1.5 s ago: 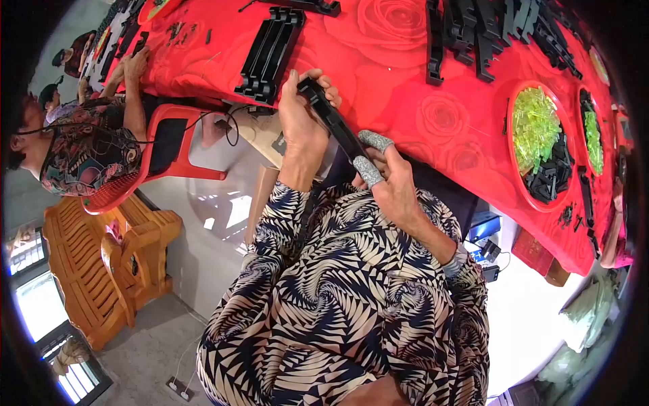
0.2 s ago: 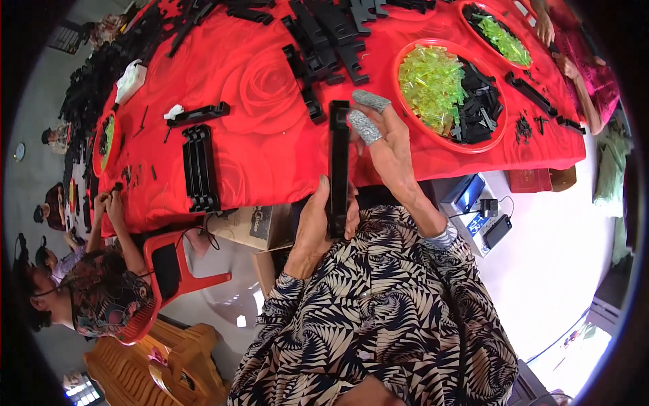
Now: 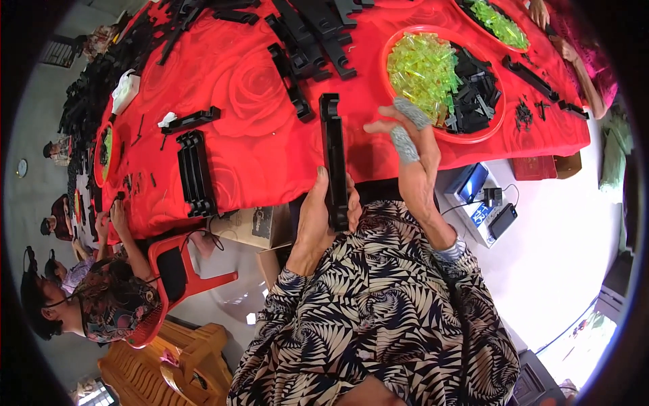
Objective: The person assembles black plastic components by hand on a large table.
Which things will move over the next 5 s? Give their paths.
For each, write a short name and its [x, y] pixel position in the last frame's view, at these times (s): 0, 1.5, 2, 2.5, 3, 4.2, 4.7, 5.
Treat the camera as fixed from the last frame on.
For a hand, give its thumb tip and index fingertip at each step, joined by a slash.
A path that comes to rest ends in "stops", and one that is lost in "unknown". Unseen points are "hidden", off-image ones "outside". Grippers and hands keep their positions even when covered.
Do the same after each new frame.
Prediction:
long black plastic bracket: [334, 162] [363, 164] [362, 176] [357, 177] [327, 177] [210, 164] stops
left hand: [315, 167]/[351, 182] [360, 187]/[370, 178] [347, 179]/[373, 197] [363, 197]/[365, 195] [325, 205]/[334, 200] [210, 174]/[192, 177] [208, 172]/[183, 174] [206, 163]/[183, 169]
right hand: [392, 133]/[399, 102] [346, 190]/[345, 149] [364, 203]/[377, 152] outside unknown

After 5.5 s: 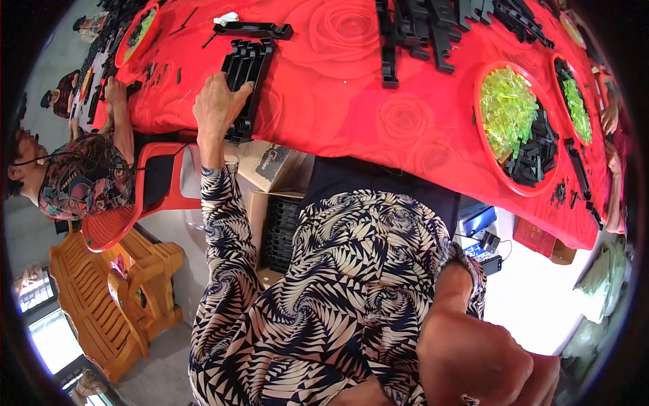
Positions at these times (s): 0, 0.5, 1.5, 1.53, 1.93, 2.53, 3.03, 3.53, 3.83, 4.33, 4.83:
long black plastic bracket: [257, 86] [254, 94] [281, 236] [285, 234] hidden hidden hidden hidden hidden hidden hidden
bunch of black plastic brackets: [237, 79] [232, 103] [267, 244] [271, 243] [287, 222] [290, 220] [294, 214] hidden hidden hidden hidden
left hand: [249, 85]/[223, 82] [250, 86]/[229, 77] [270, 235]/[272, 241] [275, 233]/[275, 240] [294, 212]/[294, 221] [295, 213]/[295, 225] [301, 209]/[300, 220] [306, 220]/[295, 229] [314, 212]/[313, 218] [270, 193]/[280, 209] [391, 93]/[367, 64]
right hand: outside outside/[482, 397] [403, 171]/[398, 157] [403, 171]/[396, 157] [401, 171]/[395, 157] [397, 171]/[389, 158] [399, 172]/[392, 159] [399, 177]/[389, 161] [409, 180]/[398, 161] [392, 185]/[387, 165] [380, 182]/[388, 169]

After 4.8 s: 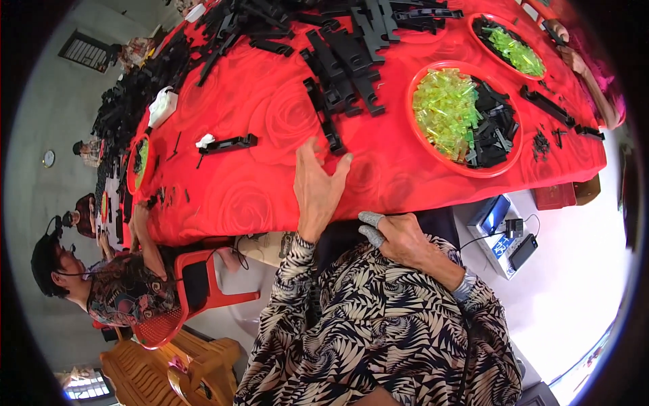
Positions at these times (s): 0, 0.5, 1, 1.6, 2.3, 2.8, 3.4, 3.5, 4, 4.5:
long black plastic bracket: [323, 115] [311, 122] [339, 154] [359, 155] [363, 159] stops
left hand: [343, 156]/[315, 142] [316, 148]/[294, 132] [334, 194]/[323, 173] [348, 196]/[336, 173] [363, 197]/[343, 175] [369, 197]/[345, 175] [372, 196]/[349, 175] [371, 197]/[348, 175] [373, 194]/[345, 173] [376, 200]/[349, 169]
right hand: [366, 232]/[366, 218] [379, 231]/[374, 217] [472, 156]/[475, 141] [564, 138]/[571, 136] [557, 152]/[563, 149] stops

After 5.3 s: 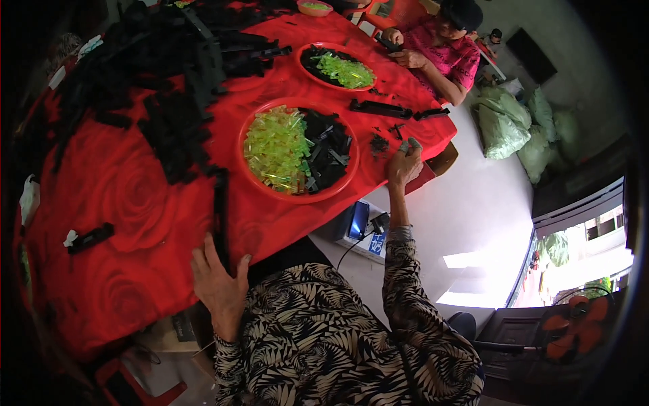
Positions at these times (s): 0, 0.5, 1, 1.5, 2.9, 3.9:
long black plastic bracket: [220, 218] [231, 213] [226, 218] [227, 218] [248, 267] [247, 264]
left hand: [245, 256]/[207, 233] [252, 249]/[218, 233] [239, 251]/[213, 239] [240, 250]/[215, 240] [228, 286]/[246, 275] [239, 278]/[248, 268]
right hand: [405, 142]/[411, 140] [408, 150]/[418, 143] [348, 166]/[355, 145] [323, 176]/[322, 161] [258, 253]/[237, 237] [256, 262]/[233, 245]

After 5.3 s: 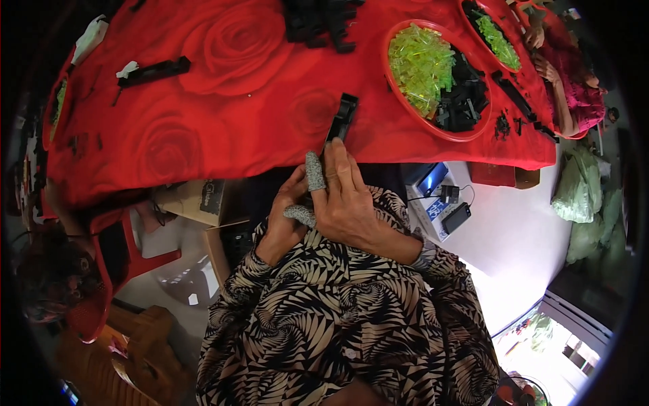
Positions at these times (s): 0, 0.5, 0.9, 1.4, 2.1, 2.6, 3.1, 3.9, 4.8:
long black plastic bracket: [332, 147] [329, 158] [334, 160] [330, 157] [331, 154] [330, 157] [324, 157] [322, 149] [299, 160]
small translucent green vial: hidden [325, 160] hidden hidden hidden hidden hidden hidden [299, 162]
left hand: [306, 176]/[315, 164] [307, 176]/[322, 167] [308, 180]/[320, 167] [305, 180]/[318, 164] [302, 178]/[314, 162] [302, 181]/[317, 166] [293, 182]/[307, 169] [289, 173]/[302, 171] [300, 182]/[316, 164]
right hand: [303, 203]/[322, 161] [336, 213]/[338, 187] [332, 213]/[334, 177] [324, 210]/[321, 183] [321, 203]/[325, 165] [332, 214]/[324, 183] [318, 211]/[309, 185] [314, 208]/[301, 179] [368, 204]/[370, 167]

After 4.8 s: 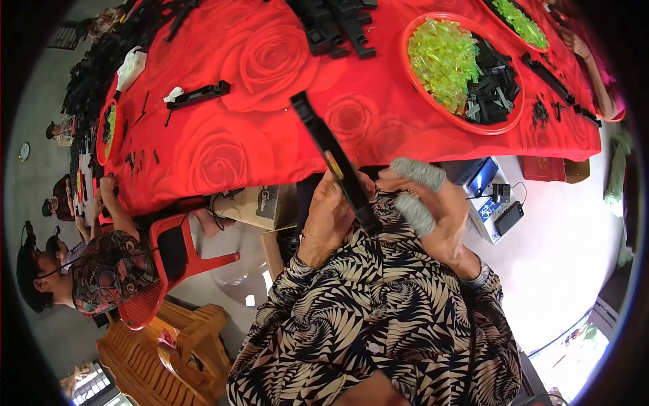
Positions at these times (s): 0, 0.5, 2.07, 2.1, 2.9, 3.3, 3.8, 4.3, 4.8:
long black plastic bracket: [334, 162] [349, 195] [380, 178] [380, 178] [378, 176] [365, 173] [369, 170] [371, 170] [364, 171]
small translucent green vial: [334, 164] hidden hidden hidden hidden [365, 174] [370, 171] [371, 172] [364, 172]
left hand: [334, 183]/[351, 165] [374, 199]/[370, 172] [354, 187]/[370, 181] [354, 187]/[370, 182] [351, 185]/[369, 179] [344, 179]/[364, 172] [347, 179]/[366, 168] [348, 178]/[369, 170] [343, 177]/[363, 168]
right hand: [395, 202]/[394, 165] [371, 222]/[355, 184] [392, 214]/[384, 198] [392, 215]/[383, 199] [388, 216]/[372, 193] [485, 131]/[492, 110] [478, 119]/[475, 107] [470, 128]/[470, 110] [466, 128]/[464, 107]

